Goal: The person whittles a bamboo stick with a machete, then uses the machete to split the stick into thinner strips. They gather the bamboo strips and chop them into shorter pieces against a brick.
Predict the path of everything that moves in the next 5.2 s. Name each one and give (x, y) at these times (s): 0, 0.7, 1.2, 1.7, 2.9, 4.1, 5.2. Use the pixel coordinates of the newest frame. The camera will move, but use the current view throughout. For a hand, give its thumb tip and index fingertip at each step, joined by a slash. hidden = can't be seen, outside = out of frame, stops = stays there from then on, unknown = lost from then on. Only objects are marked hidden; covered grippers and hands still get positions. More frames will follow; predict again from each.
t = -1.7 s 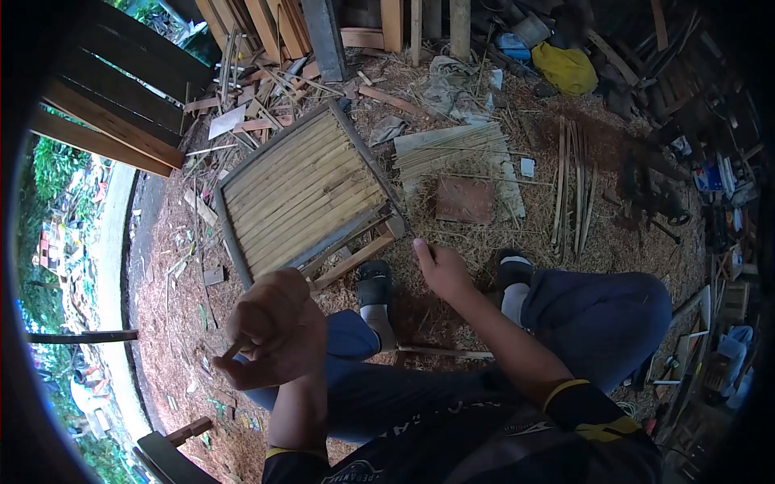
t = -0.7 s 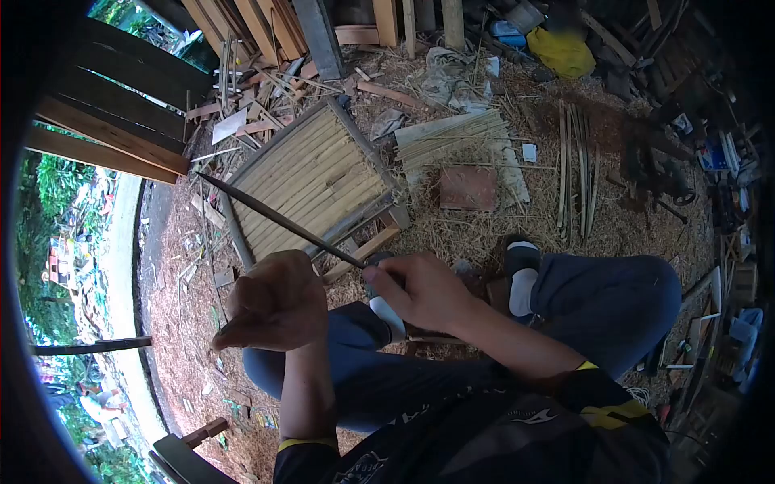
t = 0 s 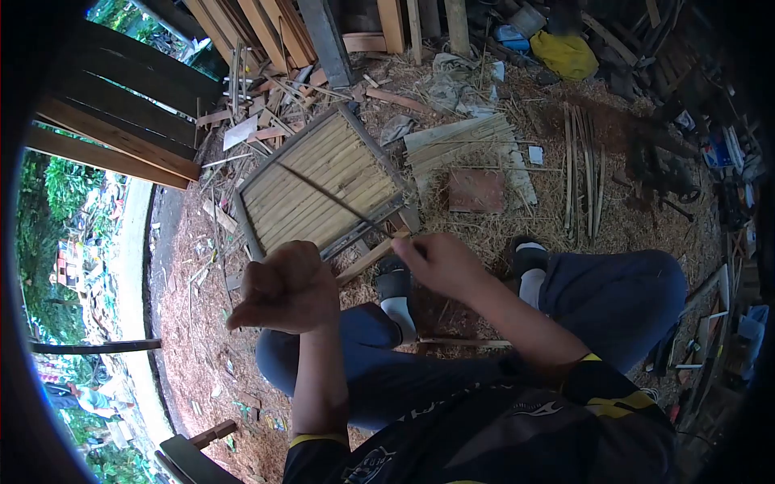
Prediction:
machete with black handle: (352, 211) (392, 200) (400, 196) (403, 192) (398, 195) (426, 160) (471, 97)
thin bamboo stick: (321, 250) (309, 233) (282, 184) (268, 141) (291, 161) (255, 267) (296, 224)
left hand: (220, 337)/(277, 301) (197, 302)/(256, 273) (168, 201)/(229, 201) (183, 121)/(223, 129) (229, 139)/(260, 145) (201, 269)/(237, 275) (229, 245)/(226, 251)
right hand: (394, 243)/(414, 262) (420, 226)/(442, 250) (416, 216)/(434, 241) (426, 215)/(444, 244) (415, 214)/(435, 244) (404, 179)/(405, 191) (441, 125)/(453, 130)

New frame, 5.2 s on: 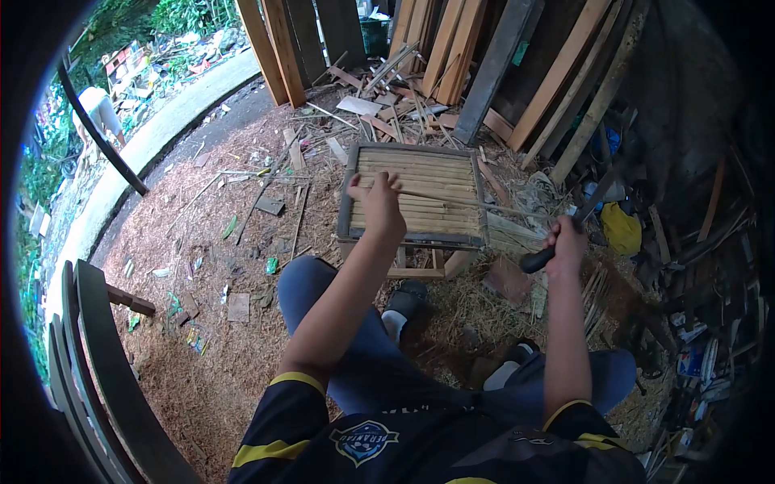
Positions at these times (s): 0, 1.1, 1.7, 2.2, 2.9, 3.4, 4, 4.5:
machete with black handle: (584, 211) (572, 169) (548, 192) (552, 192) (566, 199) (569, 194) (563, 192) (535, 212)
thin bamboo stick: (442, 200) (539, 210) (565, 183) (573, 187) (583, 194) (577, 210) (559, 208) (545, 186)
left hand: (384, 170)/(365, 172) (535, 223)/(543, 226) (559, 200)/(561, 213) (565, 200)/(569, 211) (576, 209)/(579, 221) (573, 213)/(576, 224) (562, 190)/(572, 196) (547, 174)/(554, 177)
right hand: (560, 214)/(563, 221) (586, 199)/(591, 207) (568, 214)/(583, 210) (574, 215)/(591, 215) (586, 218)/(601, 219) (589, 215)/(604, 219) (584, 214)/(586, 238) (549, 217)/(548, 256)

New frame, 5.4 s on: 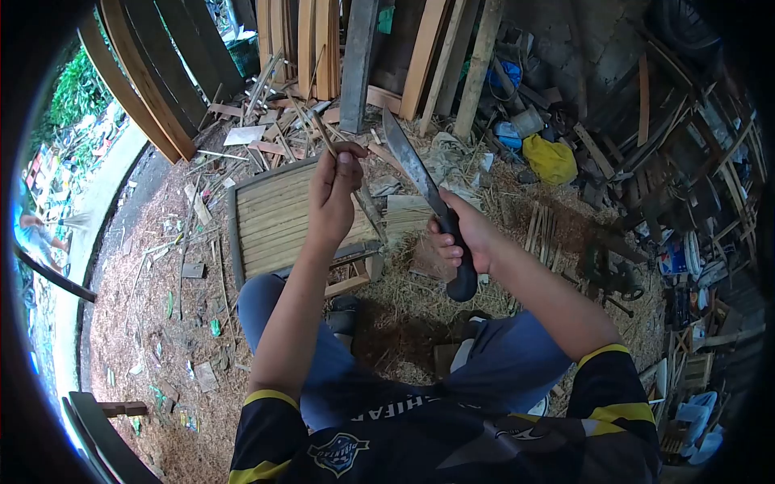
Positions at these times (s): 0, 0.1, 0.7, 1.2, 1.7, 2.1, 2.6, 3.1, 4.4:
machete with black handle: (430, 194) (431, 197) (433, 202) (386, 221) (353, 235) (343, 238) (352, 227) (344, 222) (493, 207)
thin bamboo stick: (345, 178) (346, 177) (344, 180) (347, 200) (339, 249) (346, 242) (338, 232) (344, 223) (445, 264)
left hand: (345, 153)/(362, 155) (343, 150)/(361, 154) (342, 154)/(359, 157) (331, 189)/(340, 196) (320, 250)/(321, 247) (321, 246)/(319, 239) (309, 231)/(310, 226) (310, 218)/(310, 212) (392, 333)/(410, 324)
right hand: (444, 191)/(438, 230) (446, 194)/(441, 233) (446, 200)/(441, 238) (398, 243)/(402, 277) (377, 269)/(385, 291) (377, 270)/(386, 289) (375, 255)/(385, 282) (371, 251)/(383, 279) (469, 213)/(456, 221)

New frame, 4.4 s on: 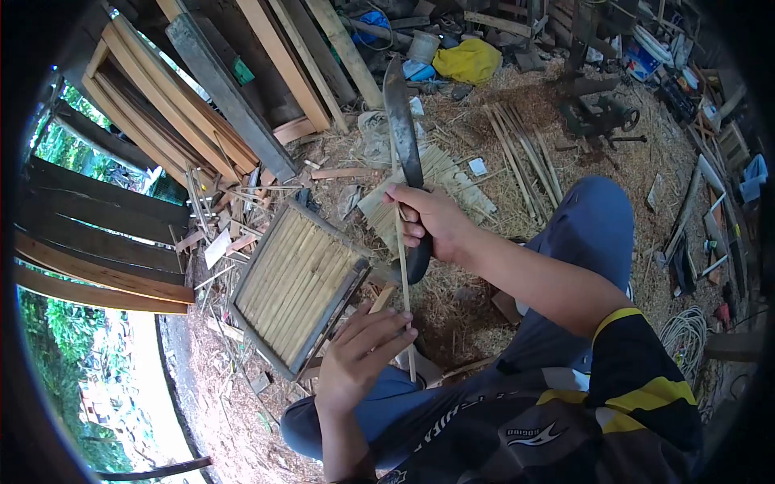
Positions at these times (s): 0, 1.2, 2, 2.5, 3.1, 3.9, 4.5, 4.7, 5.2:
machete with black handle: (411, 161) (357, 208) (360, 197) (364, 199) (355, 208) (328, 251) (279, 316) (280, 323) (296, 314)
thin bamboo stick: (402, 254) (368, 261) (277, 265) (276, 264) (244, 270) (234, 316) (257, 336) (274, 344) (281, 352)
left hand: (400, 352)/(409, 334) (343, 239)/(348, 238) (262, 259)/(259, 260) (266, 256)/(259, 259) (256, 270)/(186, 277) (219, 322)/(196, 308) (248, 346)/(226, 344) (265, 359)/(241, 361) (276, 365)/(247, 371)
right hand: (391, 187)/(387, 203) (375, 277)/(377, 266) (369, 254)/(371, 252) (372, 252)/(375, 252) (371, 263)/(374, 259) (353, 284)/(359, 290) (322, 329)/(355, 342) (330, 341)/(364, 351) (341, 336)/(373, 343)

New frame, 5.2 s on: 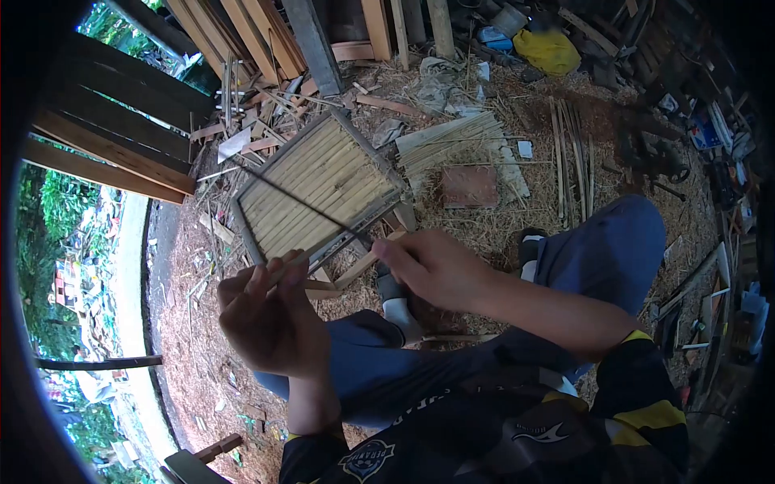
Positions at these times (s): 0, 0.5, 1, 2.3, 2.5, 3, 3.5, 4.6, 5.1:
machete with black handle: (327, 218) (325, 222) (332, 225) (341, 236) (337, 239) (339, 235) (337, 237) (349, 236) (341, 245)
thin bamboo stick: (305, 255) (313, 258) (313, 257) (312, 255) (313, 254) (321, 254) (326, 260) (316, 249) (320, 249)
left hand: (290, 270)/(253, 269) (300, 274)/(269, 276) (293, 267)/(255, 275) (290, 266)/(257, 265) (291, 265)/(258, 264) (306, 268)/(270, 271) (310, 272)/(282, 276) (289, 266)/(262, 263) (290, 265)/(257, 260)
right hand: (374, 258)/(400, 278) (379, 260)/(407, 282) (382, 259)/(412, 281) (401, 262)/(427, 286) (401, 273)/(427, 292) (409, 256)/(435, 282) (406, 260)/(436, 285) (404, 265)/(424, 283) (411, 269)/(428, 281)

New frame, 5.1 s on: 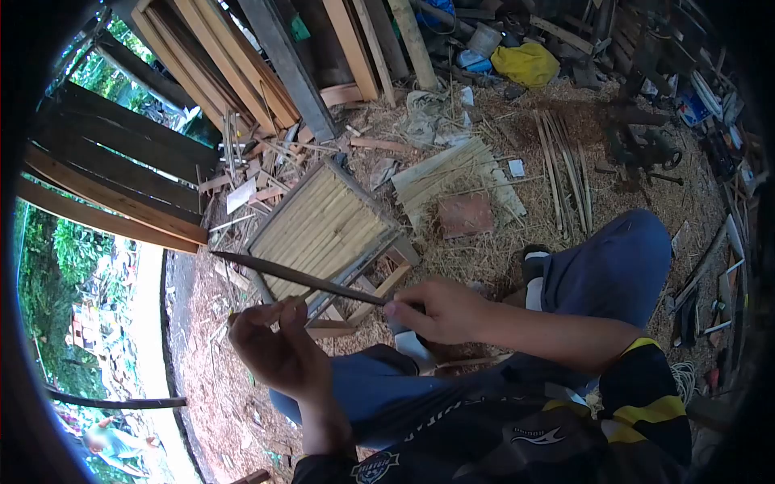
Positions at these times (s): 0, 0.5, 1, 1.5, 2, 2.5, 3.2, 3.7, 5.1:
machete with black handle: (332, 288) (344, 279) (345, 275) (362, 259) (368, 255) (359, 278) (361, 274) (389, 246) (362, 269)
thin bamboo stick: (308, 294) (302, 296) (305, 298) (321, 302) (329, 303) (345, 314) (346, 315) (316, 308) (314, 306)
left hand: (285, 309)/(258, 306) (281, 309)/(257, 304) (287, 310)/(260, 308) (312, 313)/(282, 320) (323, 320)/(297, 332) (337, 332)/(320, 350) (339, 332)/(323, 348) (306, 317)/(284, 331) (303, 317)/(272, 323)
right hand: (392, 304)/(414, 313) (393, 293)/(421, 310) (391, 291)/(420, 312) (399, 282)/(423, 302) (406, 277)/(423, 294) (407, 291)/(428, 302) (405, 293)/(428, 302) (413, 274)/(439, 290) (400, 296)/(420, 311)

